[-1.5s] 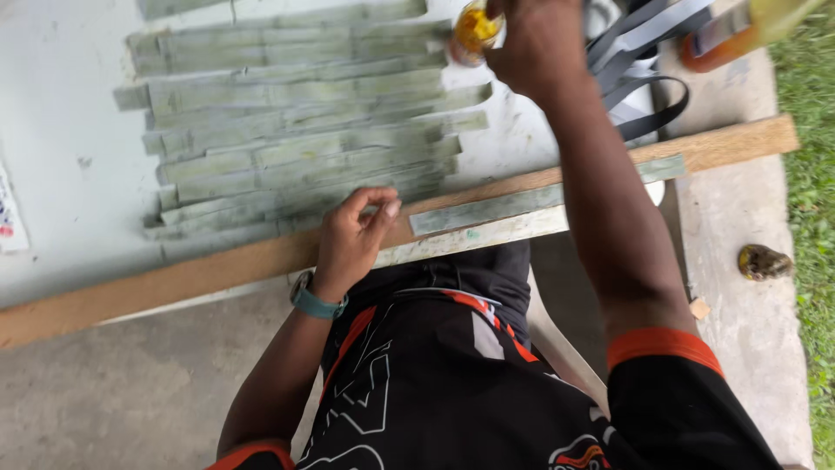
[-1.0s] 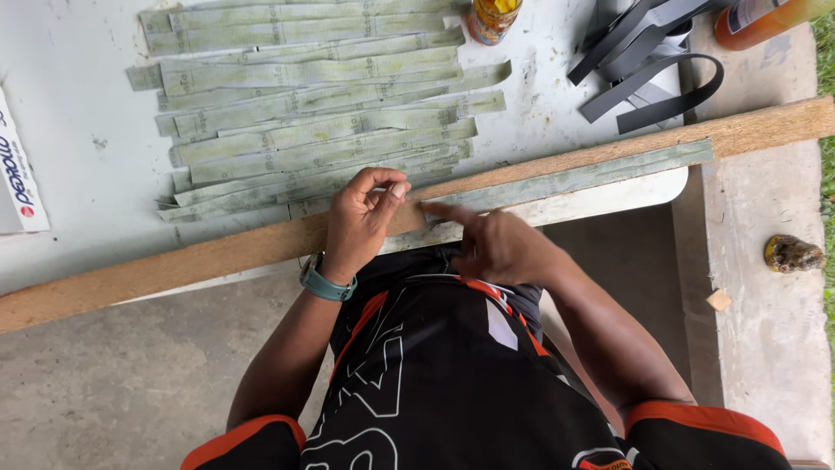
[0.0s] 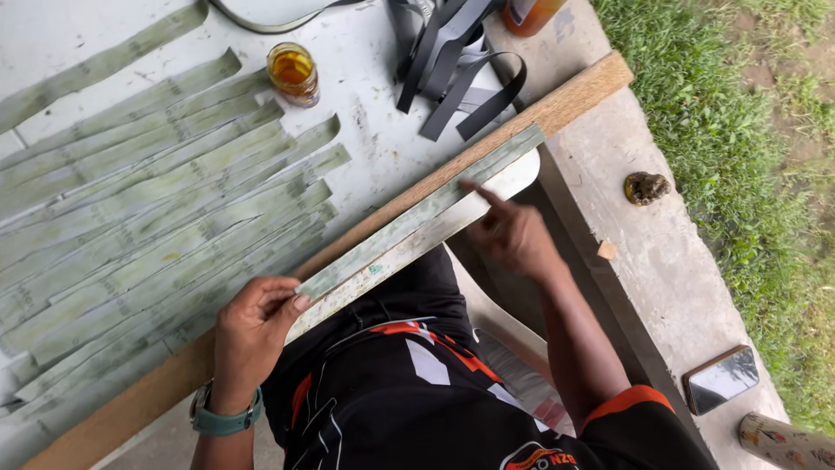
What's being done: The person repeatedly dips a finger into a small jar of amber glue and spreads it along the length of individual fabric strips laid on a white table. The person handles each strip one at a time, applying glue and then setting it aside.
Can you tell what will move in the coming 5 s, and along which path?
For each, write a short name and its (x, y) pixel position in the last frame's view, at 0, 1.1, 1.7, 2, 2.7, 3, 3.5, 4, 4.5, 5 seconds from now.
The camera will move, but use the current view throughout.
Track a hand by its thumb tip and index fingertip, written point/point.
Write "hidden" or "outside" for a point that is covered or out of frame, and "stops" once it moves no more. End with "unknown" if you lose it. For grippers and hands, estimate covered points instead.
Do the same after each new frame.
green-stained fabric strip: (423, 211) (128, 206) (129, 230) stops
light gray fabric strip: hidden hidden hidden hidden hidden hidden (464, 24) outside (427, 204) (427, 215)
tangled bunch of black and gray strips: (454, 59) (454, 59) (454, 59) (454, 59) (440, 42) (444, 26) (457, 46) (437, 47) stops
left hand: (304, 294)/(296, 280) outside outside outside/(8, 358) (293, 218)/(278, 190) (384, 66)/(370, 50) outside (509, 76)/(520, 32) (336, 267)/(329, 250) (331, 284)/(317, 260)
right hand: (473, 228)/(465, 182) (304, 157)/(253, 117) outside outside (401, 16)/outside outside outside outside (530, 135)/(557, 99) (419, 113)/(390, 68)

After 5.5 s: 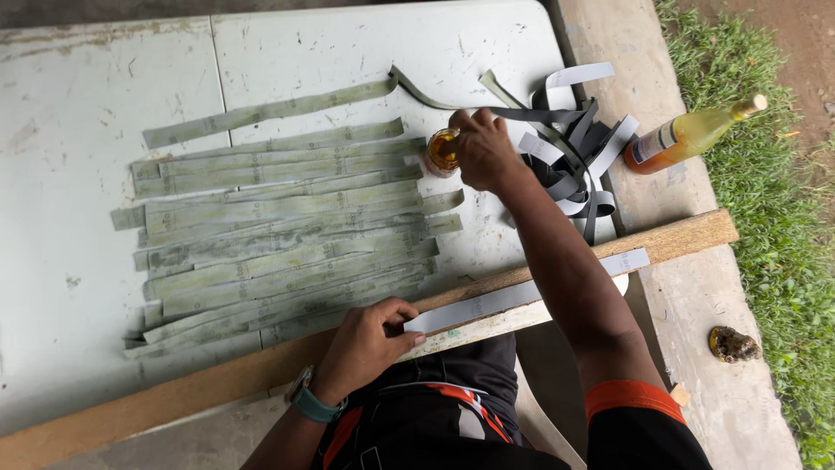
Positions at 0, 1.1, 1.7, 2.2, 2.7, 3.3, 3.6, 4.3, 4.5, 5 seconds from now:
left hand: (423, 336)/(414, 316) (397, 330)/(394, 319) (402, 326)/(396, 316) (404, 325)/(399, 311) (400, 313)/(394, 303) (407, 322)/(398, 303) (410, 322)/(402, 302) (410, 329)/(408, 306) (416, 332)/(414, 311) (415, 332)/(411, 315)
right hand: (479, 165)/(450, 159) (633, 318)/(654, 250) (548, 346)/(539, 279) (497, 164)/(463, 143) (495, 161)/(454, 147) (515, 373)/(531, 282) (485, 380)/(500, 295) (555, 344)/(555, 316) (655, 295)/(655, 254) (650, 304)/(654, 255)

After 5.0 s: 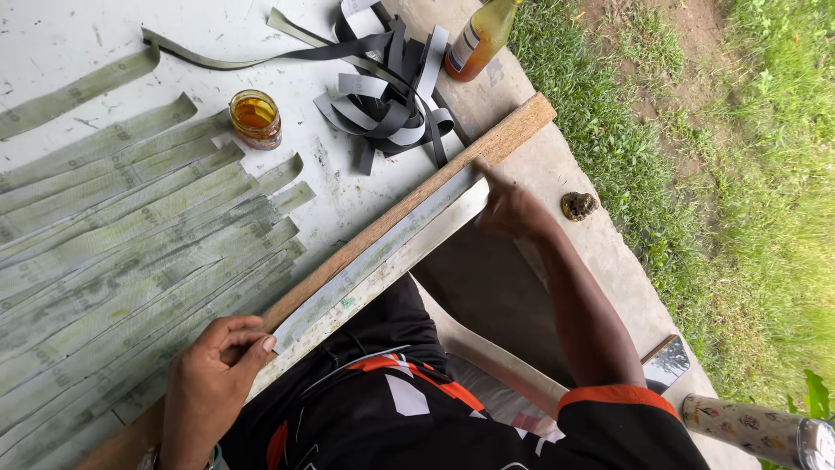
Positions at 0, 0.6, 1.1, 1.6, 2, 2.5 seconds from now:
light gray fabric strip: (378, 253) (381, 261) (361, 261) (364, 255) (368, 262) (362, 249)
left hand: (269, 339)/(260, 322) (252, 347)/(259, 337) (234, 356)/(230, 332) (243, 349)/(231, 326) (240, 357)/(231, 337) (244, 358)/(228, 347)
right hand: (489, 210)/(477, 164) (330, 155)/(288, 136) (265, 126)/(227, 128) (461, 228)/(449, 142) (467, 251)/(457, 180) (395, 314)/(365, 233)

